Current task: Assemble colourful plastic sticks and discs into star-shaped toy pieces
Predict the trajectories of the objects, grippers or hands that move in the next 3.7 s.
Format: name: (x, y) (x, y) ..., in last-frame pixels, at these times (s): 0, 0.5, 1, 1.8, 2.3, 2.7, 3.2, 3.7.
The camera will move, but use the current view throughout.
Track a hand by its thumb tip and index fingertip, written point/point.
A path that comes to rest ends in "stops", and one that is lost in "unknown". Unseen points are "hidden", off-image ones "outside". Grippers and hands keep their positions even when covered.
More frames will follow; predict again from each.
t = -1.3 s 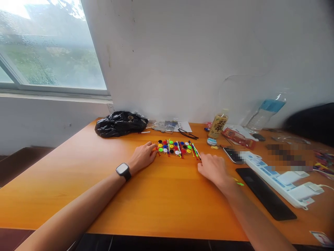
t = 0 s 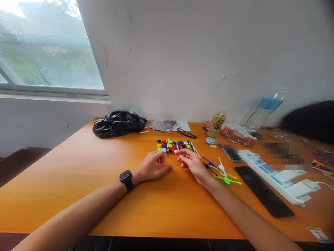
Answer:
red plastic stick: (170, 154) (171, 165) (172, 165) (172, 161) (174, 162) (173, 164) (171, 166) (169, 169)
left hand: (170, 165)/(162, 164) (172, 171)/(170, 168) (171, 167)/(170, 167) (172, 167)/(173, 157) (172, 169)/(174, 158) (164, 152)/(166, 147) (165, 154)/(168, 151) (165, 153)/(168, 151)
right hand: (178, 156)/(177, 154) (170, 165)/(172, 166) (172, 163)/(173, 165) (177, 156)/(176, 155) (177, 155)/(175, 155) (183, 150)/(181, 159) (180, 154)/(180, 162) (203, 163)/(202, 152)

